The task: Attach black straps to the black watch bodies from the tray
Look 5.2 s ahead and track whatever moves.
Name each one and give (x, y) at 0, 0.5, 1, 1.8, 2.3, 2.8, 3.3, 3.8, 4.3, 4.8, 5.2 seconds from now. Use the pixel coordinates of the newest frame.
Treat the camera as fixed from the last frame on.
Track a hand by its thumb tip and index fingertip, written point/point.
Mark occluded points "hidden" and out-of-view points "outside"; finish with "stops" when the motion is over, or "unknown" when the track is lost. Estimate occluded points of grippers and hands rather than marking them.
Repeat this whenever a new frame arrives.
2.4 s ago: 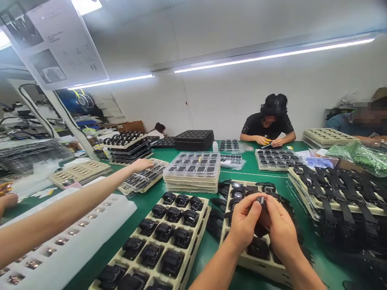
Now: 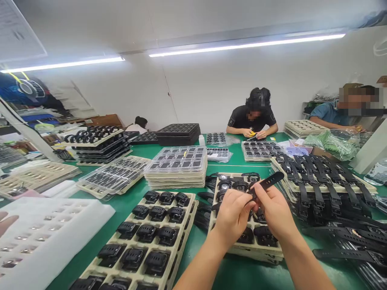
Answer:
black smartwatch with straps: (254, 196) (238, 195) (242, 198) (249, 195) (253, 198) (250, 195) (250, 197) (254, 198) (255, 197) (247, 195) (251, 194)
left hand: (251, 205)/(258, 199) (238, 191)/(240, 193) (237, 193)/(237, 201) (256, 206)/(252, 192) (253, 202)/(251, 192) (251, 200)/(251, 192) (251, 203)/(248, 194) (254, 205)/(251, 196) (254, 204)/(252, 194) (249, 202)/(246, 187) (251, 198)/(248, 189)
right hand: (255, 184)/(252, 192) (243, 201)/(236, 187) (239, 202)/(235, 190) unknown

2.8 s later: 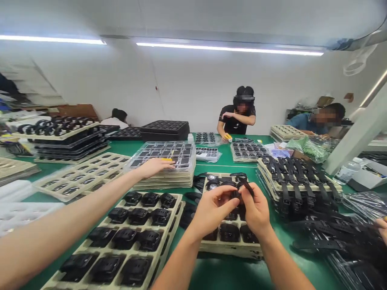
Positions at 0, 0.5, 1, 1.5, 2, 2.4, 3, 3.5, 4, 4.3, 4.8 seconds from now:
right hand: (244, 189)/(240, 196) (248, 191)/(243, 187) (255, 193)/(245, 187) (261, 196)/(249, 199) (245, 194)/(238, 193) (251, 193)/(240, 190) (245, 193)/(235, 183) (245, 194)/(241, 190) (245, 192)/(238, 182) (246, 192)/(235, 185) (237, 196)/(229, 186)

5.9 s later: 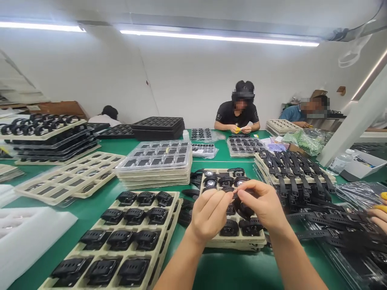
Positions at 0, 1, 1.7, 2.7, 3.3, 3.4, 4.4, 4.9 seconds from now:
black smartwatch with straps: (243, 205) (215, 175) (215, 174) hidden (224, 171) stops
black smartwatch with straps: hidden hidden hidden (227, 190) (245, 196) (244, 193) (239, 190) (239, 188)
left hand: (225, 198)/(235, 196) (155, 193)/(167, 191) (168, 188)/(178, 187) (225, 181)/(229, 186) (234, 199)/(239, 201) (230, 200)/(239, 190) (235, 196)/(234, 187) unknown
right hand: (239, 189)/(238, 190) (211, 170)/(212, 167) (207, 169)/(210, 169) unknown

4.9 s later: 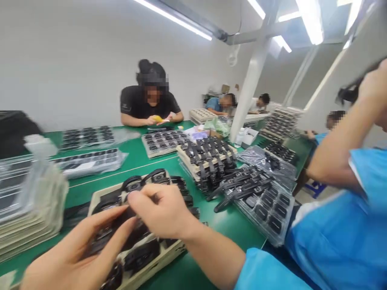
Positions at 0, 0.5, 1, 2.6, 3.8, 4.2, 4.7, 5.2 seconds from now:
black smartwatch with straps: (124, 219) (115, 211) (110, 240) (138, 253) (142, 227) (125, 221) (104, 226) (100, 244)
right hand: (134, 196)/(149, 213) (108, 221)/(118, 201) (105, 222)/(114, 221) (143, 186)/(149, 194) (143, 189)/(144, 186) (125, 206)/(121, 209) (116, 226)/(97, 219) (108, 251)/(91, 228)

